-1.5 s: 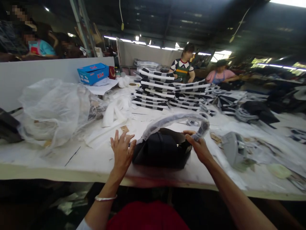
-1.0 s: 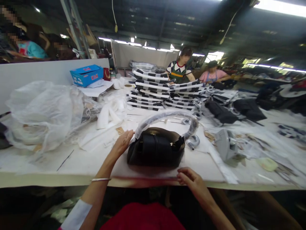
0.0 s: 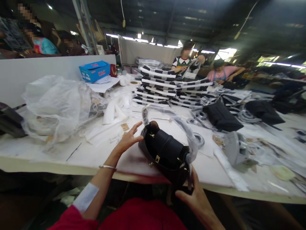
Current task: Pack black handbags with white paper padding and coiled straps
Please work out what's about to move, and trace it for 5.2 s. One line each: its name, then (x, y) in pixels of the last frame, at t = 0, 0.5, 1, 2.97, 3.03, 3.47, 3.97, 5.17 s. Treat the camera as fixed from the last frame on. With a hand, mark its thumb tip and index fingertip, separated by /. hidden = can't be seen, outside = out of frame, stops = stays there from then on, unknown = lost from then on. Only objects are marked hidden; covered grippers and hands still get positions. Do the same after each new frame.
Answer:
black handbag: (165, 153) (165, 158) (165, 164) (165, 151) (166, 152) (166, 151) (163, 151) (163, 149)
left hand: (144, 137)/(143, 126) (151, 134)/(150, 134) (168, 171)/(167, 157) (168, 149)/(167, 144) (169, 150)/(168, 144) (169, 150)/(167, 144) (170, 150)/(167, 145) (155, 159)/(162, 153)
right hand: (181, 188)/(190, 163) (187, 157)/(186, 150) (182, 145)/(181, 139) unknown

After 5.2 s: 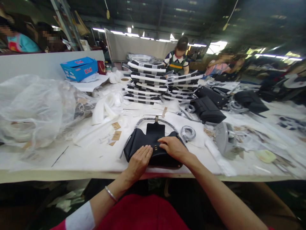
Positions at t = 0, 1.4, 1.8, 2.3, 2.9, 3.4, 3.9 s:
left hand: (146, 156)/(153, 150) (134, 155)/(146, 148) (146, 168)/(152, 151) (157, 155)/(163, 146) (159, 158)/(163, 148) (160, 157)/(164, 147) (163, 157)/(164, 145)
right hand: (160, 145)/(157, 143) (168, 157)/(157, 150) (160, 167)/(155, 151) (154, 172)/(154, 154) (180, 164)/(174, 157) (179, 159)/(174, 154) (208, 180)/(202, 171)

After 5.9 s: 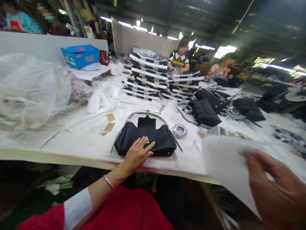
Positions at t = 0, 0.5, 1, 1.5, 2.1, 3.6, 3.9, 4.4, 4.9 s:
black handbag: (146, 139) (141, 141) (139, 140) (141, 140) (140, 141) (138, 138) (140, 138) (142, 139) (144, 140)
white paper sheet: (232, 167) (152, 133) (151, 132) (154, 132) (145, 125) (143, 133) (144, 132) (146, 134) (148, 136)
left hand: (152, 152)/(155, 142) (141, 155)/(147, 148) (140, 156)/(146, 149) (144, 154)/(146, 151) (141, 153)/(146, 148) (138, 155)/(144, 151) (144, 153)/(146, 145) (145, 158)/(145, 145) (145, 156)/(142, 149)
right hand: (242, 152)/(249, 142) (148, 147)/(144, 139) (155, 149)/(151, 140) (162, 148)/(159, 140) (149, 135)/(147, 135) (148, 145)/(145, 141) (146, 148)/(145, 143) (146, 157)/(146, 143) (150, 151)/(144, 147)

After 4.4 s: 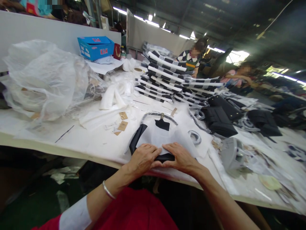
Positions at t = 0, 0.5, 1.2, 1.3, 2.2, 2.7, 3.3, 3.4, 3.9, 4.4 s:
left hand: (162, 164)/(162, 151) (161, 162)/(158, 154) (157, 157)/(165, 147) (156, 154)/(163, 148) (155, 154)/(164, 149) (158, 157)/(165, 149) (159, 158)/(165, 151) (159, 158)/(165, 151) (161, 161)/(165, 151) (162, 162)/(166, 152)
right hand: (163, 163)/(162, 148) (165, 157)/(159, 152) (163, 159)/(161, 146) (162, 159)/(160, 146) (167, 163)/(165, 145) (167, 161)/(166, 144) (166, 161)/(165, 146) (166, 159)/(165, 147) (163, 148)/(161, 139) (159, 129)/(158, 127)

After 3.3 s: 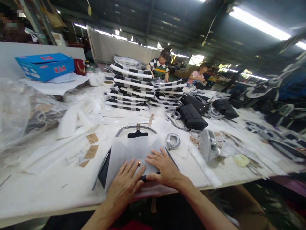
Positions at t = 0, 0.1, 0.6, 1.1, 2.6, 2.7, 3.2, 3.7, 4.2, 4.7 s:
white paper sheet: (136, 155) (136, 156) (136, 155) (136, 156) (139, 158) stops
left hand: (139, 178)/(144, 168) (140, 178)/(145, 168) (143, 181)/(145, 168) (143, 182)/(145, 168) (134, 147)/(134, 148) (134, 146)/(134, 147) (130, 144)/(131, 140) (132, 144)/(133, 145) (122, 147)/(126, 140) (122, 146)/(127, 141)
right hand: (145, 180)/(144, 162) (145, 178)/(144, 163) (141, 165)/(139, 154) (136, 144)/(134, 142) (137, 142)/(140, 146) (137, 141)/(140, 146) (141, 139)/(143, 135) (141, 140)/(145, 128) (139, 144)/(137, 143) (141, 160)/(136, 161)

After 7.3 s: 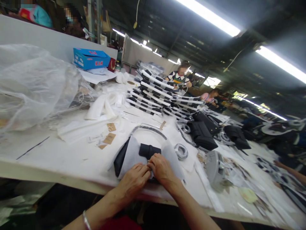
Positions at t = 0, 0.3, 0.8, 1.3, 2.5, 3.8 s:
left hand: (147, 177)/(151, 176) (148, 173)/(152, 163) (141, 164)/(144, 154) (143, 171)/(147, 156) (140, 166)/(149, 161) (140, 167)/(149, 162)
right hand: (150, 163)/(150, 166) (154, 158)/(152, 160) (164, 164)/(162, 155) (162, 166)/(161, 157) (161, 172)/(152, 161) (163, 175)/(152, 162)

